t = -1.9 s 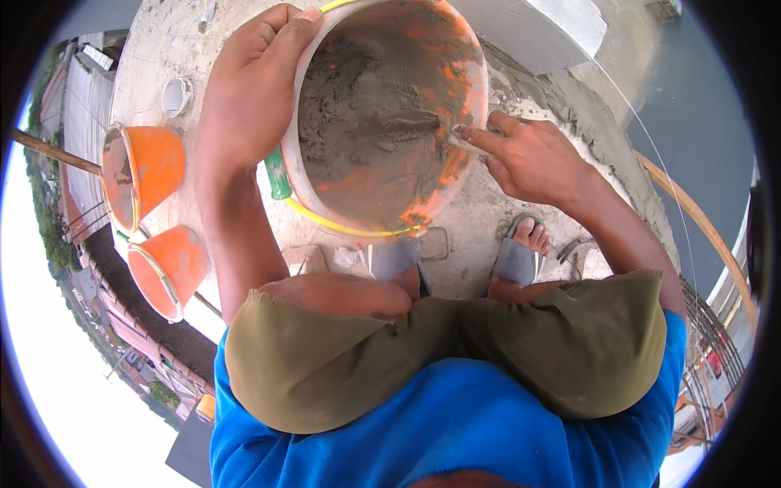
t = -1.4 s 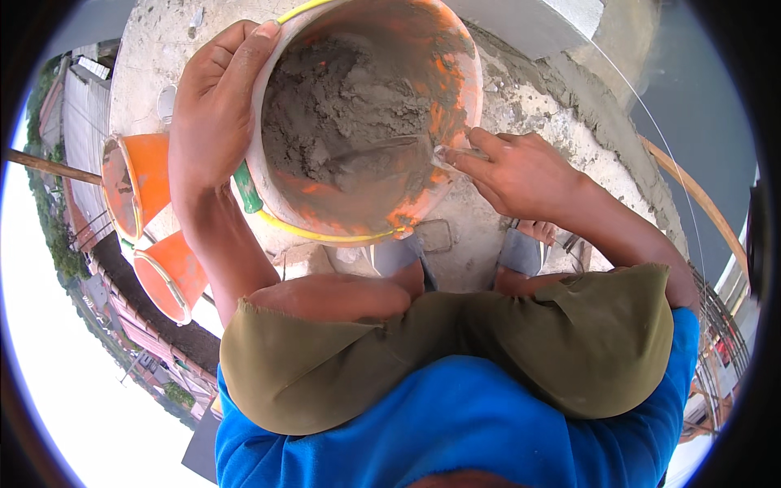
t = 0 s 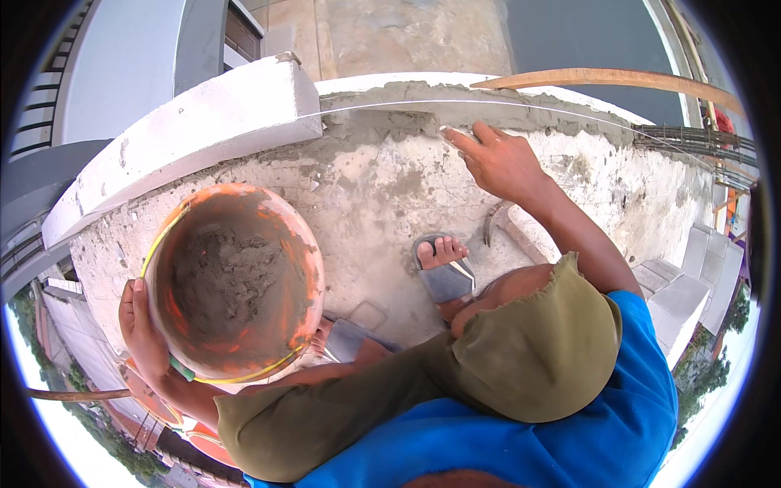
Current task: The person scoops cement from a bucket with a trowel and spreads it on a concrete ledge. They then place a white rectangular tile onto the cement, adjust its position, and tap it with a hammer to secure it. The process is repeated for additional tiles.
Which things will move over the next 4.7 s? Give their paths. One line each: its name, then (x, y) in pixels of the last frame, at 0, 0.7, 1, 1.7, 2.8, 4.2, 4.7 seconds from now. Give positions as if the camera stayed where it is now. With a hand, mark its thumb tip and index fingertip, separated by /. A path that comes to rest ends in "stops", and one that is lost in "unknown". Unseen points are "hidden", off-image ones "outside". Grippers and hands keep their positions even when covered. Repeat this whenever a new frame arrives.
orange bucket of thick dark mortar: (234, 283) (230, 281) (225, 286) (227, 287) (208, 287) (236, 285) (228, 289)
trowel with pale handle: (427, 127) (471, 135) (515, 139) (387, 135) (416, 130) (307, 278) (435, 137)
left hand: (133, 282)/(152, 289) (128, 284)/(134, 278) (128, 299)/(125, 289) (135, 312)/(135, 300) (115, 307)/(116, 298) (146, 263)/(165, 290) (139, 283)/(160, 295)
right hand: (470, 160)/(455, 131) (485, 165)/(491, 157) (525, 161)/(531, 154) (392, 149)/(391, 150) (426, 151)/(432, 141) (338, 263)/(315, 260) (457, 166)/(446, 144)

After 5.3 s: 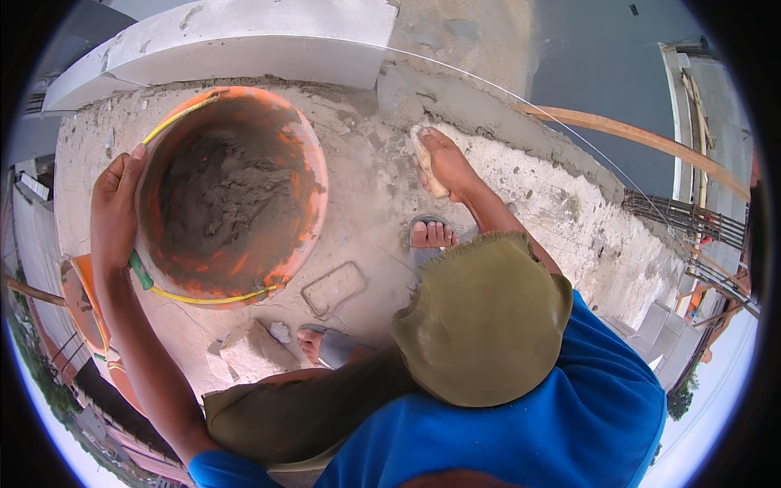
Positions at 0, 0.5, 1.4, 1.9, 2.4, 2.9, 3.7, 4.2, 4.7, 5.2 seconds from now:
orange bucket of thick dark mortar: (231, 196) (230, 195) (252, 186) (231, 205) (231, 210) (238, 198) (236, 196) (235, 199) (239, 195) (240, 192)
trowel with pale handle: (410, 120) (417, 112) (272, 147) (275, 196) (278, 237) (412, 224) (540, 167) (584, 186) (488, 142) (462, 156)
left hand: (138, 148)/(146, 178) (134, 143)/(150, 160) (181, 109)/(194, 111) (181, 129)/(172, 162) (145, 131)/(148, 171) (167, 134)/(157, 164) (180, 145)/(167, 181) (172, 151)/(166, 182) (181, 146)/(171, 174) (167, 168)/(168, 184)
right hand: (426, 134)/(416, 142) (433, 126)/(428, 136) (325, 186)/(306, 161) (321, 227)/(297, 210) (314, 269)/(297, 246) (454, 240)/(433, 235) (546, 193)/(541, 184) (587, 200)/(576, 197) (497, 163)/(480, 159) (473, 196)/(471, 175)

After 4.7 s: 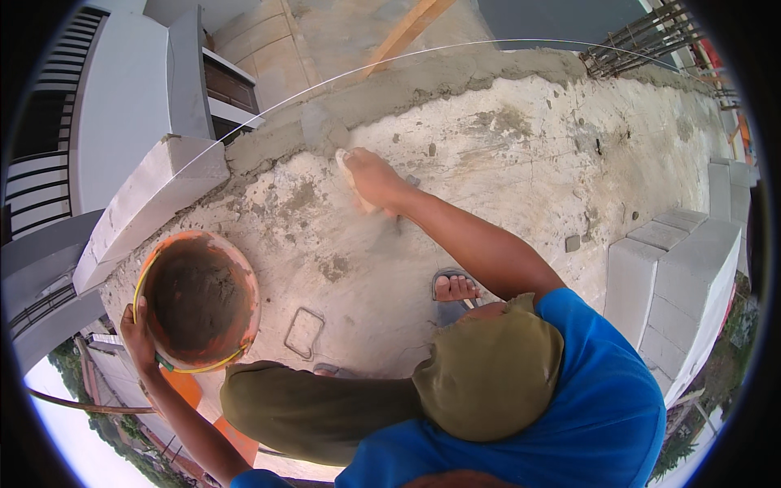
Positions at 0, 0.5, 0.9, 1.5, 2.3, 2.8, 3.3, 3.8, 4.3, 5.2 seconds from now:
orange bucket of thick dark mortar: (196, 300) (198, 298) (189, 311) (161, 309) (144, 312) stops
orange bucket of thin smooth cement: (179, 390) (179, 390) (179, 390) (179, 390) (179, 390) (179, 390) (185, 396) (215, 380) (259, 347) (256, 326)
trowel with pale handle: (334, 142) (299, 183) (358, 141) (368, 155) (335, 190) (377, 188) (463, 190) (507, 211) (361, 171) (253, 301)
small white block fragment: (214, 356) (214, 356) (214, 356) (214, 356) (240, 387) (266, 421) stops
left hand: (140, 296)/(146, 311) (142, 310)/(152, 316) (147, 344)/(148, 338) (154, 351)/(153, 353) (253, 366)/(240, 363) (194, 414)/(202, 401) (196, 411)/(195, 408) (232, 410)/(235, 406) (280, 399)/(280, 384) (190, 354)/(202, 338)
right hand: (351, 156)/(349, 158) (329, 210)/(326, 189) (387, 165)/(377, 141) (402, 193)/(395, 182) (369, 219)/(366, 204) (409, 222)/(404, 206) (481, 236)/(489, 219) (525, 238)/(520, 224) (408, 197)/(395, 174) (292, 313)/(274, 301)

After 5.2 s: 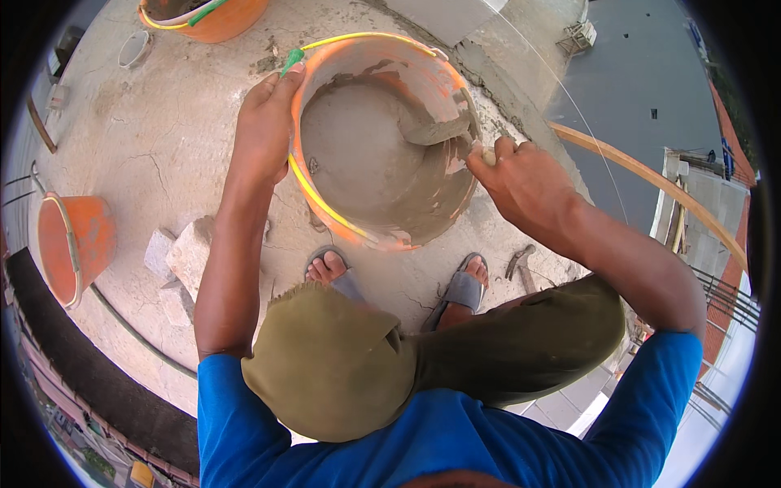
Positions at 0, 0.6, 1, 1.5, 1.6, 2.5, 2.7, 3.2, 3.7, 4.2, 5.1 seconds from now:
orange bucket of thin smooth cement: (384, 142) (411, 150) (444, 143) (367, 138) (327, 143) (305, 144) (311, 139) (380, 139) (421, 138) (429, 146) (417, 160)
trowel with pale handle: (458, 132) (440, 228) (431, 215) (523, 103) (509, 75) (544, 120) (548, 127) (561, 153) (448, 186) (530, 114) (432, 198)
left hand: (297, 63)/(314, 75) (334, 63)/(339, 71) (313, 61)/(316, 74) (220, 91)/(233, 98) (201, 101)/(213, 105) (192, 101)/(208, 100) (194, 95)/(212, 98) (237, 77)/(248, 80) (293, 47)/(294, 56) (339, 45)/(344, 58) (334, 59)/(340, 69)
right hand: (507, 182)/(492, 158) (479, 280)/(470, 250) (486, 224)/(455, 223) (549, 124)/(535, 118) (526, 95)/(520, 86) (546, 149)/(549, 135) (550, 159)/(553, 145) (561, 184)/(564, 173) (488, 213)/(487, 192) (573, 170)/(568, 143) (480, 223)/(462, 202)

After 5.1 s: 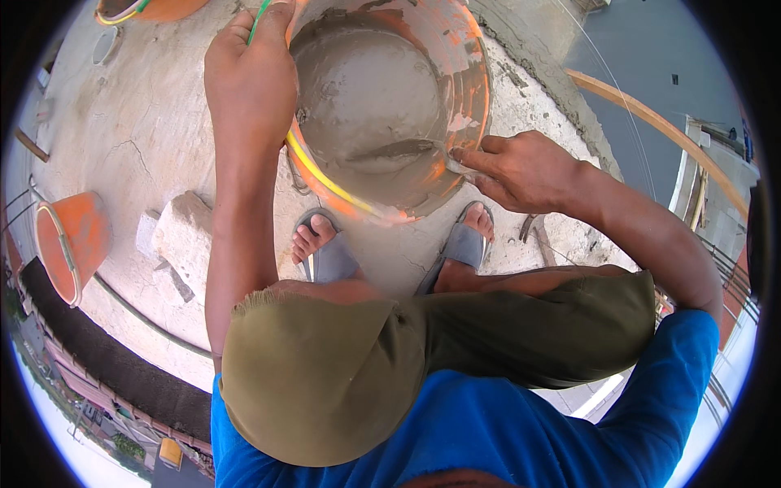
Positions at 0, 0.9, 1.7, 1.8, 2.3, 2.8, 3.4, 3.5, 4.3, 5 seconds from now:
orange bucket of thin smooth cement: (384, 104) (258, 105) (229, 108) (228, 109) (243, 105) (333, 88) (345, 89) (346, 89) (387, 97) (388, 96)
trowel with pale handle: (425, 151) (558, 87) (589, 137) (588, 139) (594, 148) (511, 80) (559, 111) (538, 69) (453, 159) (420, 187)
left hand: (274, 4)/(290, 14) (160, 76)/(182, 70) (146, 83)/(168, 75) (146, 83)/(169, 75) (158, 72)/(181, 65) (201, 30)/(222, 32) (218, 32)/(239, 37) (222, 31)/(245, 36) outside/(298, 13) (268, 10)/(288, 26)
right hand: (484, 180)/(462, 155) (578, 124)/(573, 104) (591, 167)/(598, 152) (589, 168)/(597, 154) (593, 172)/(601, 162) (530, 138)/(526, 108) (604, 143)/(602, 108) (613, 101)/(601, 68) (520, 153)/(496, 126) (478, 206)/(460, 191)

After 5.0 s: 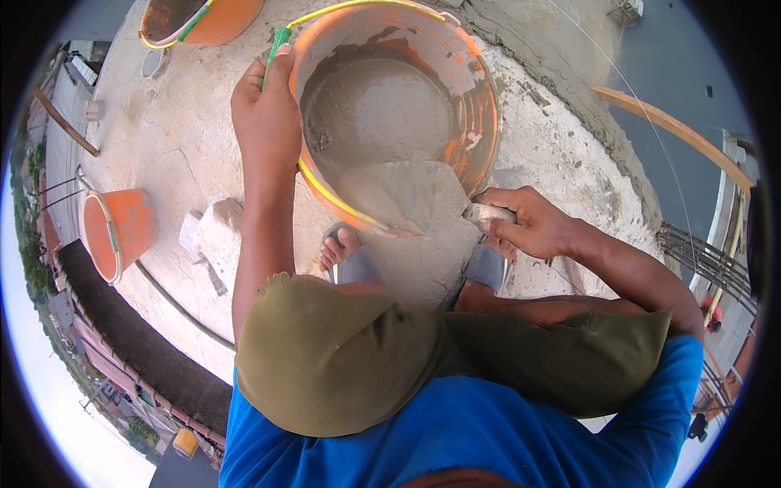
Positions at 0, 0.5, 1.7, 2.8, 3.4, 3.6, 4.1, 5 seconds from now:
orange bucket of thin smooth cement: (393, 116) (345, 113) (345, 128) (290, 120) (316, 116) (321, 112) (293, 110) (293, 110)
trowel with pale handle: (433, 203) (557, 37) hidden (435, 64) (350, 53) (344, 99) hidden hidden
left hand: (283, 45)/(304, 57) (229, 84)/(245, 85) (226, 98)/(245, 101) (194, 96)/(210, 96) (225, 54)/(241, 66) (227, 54)/(240, 61) (226, 44)/(228, 45) (610, 133)/(578, 115)
right hand: (488, 222)/(473, 207) (572, 96)/(571, 82) unknown

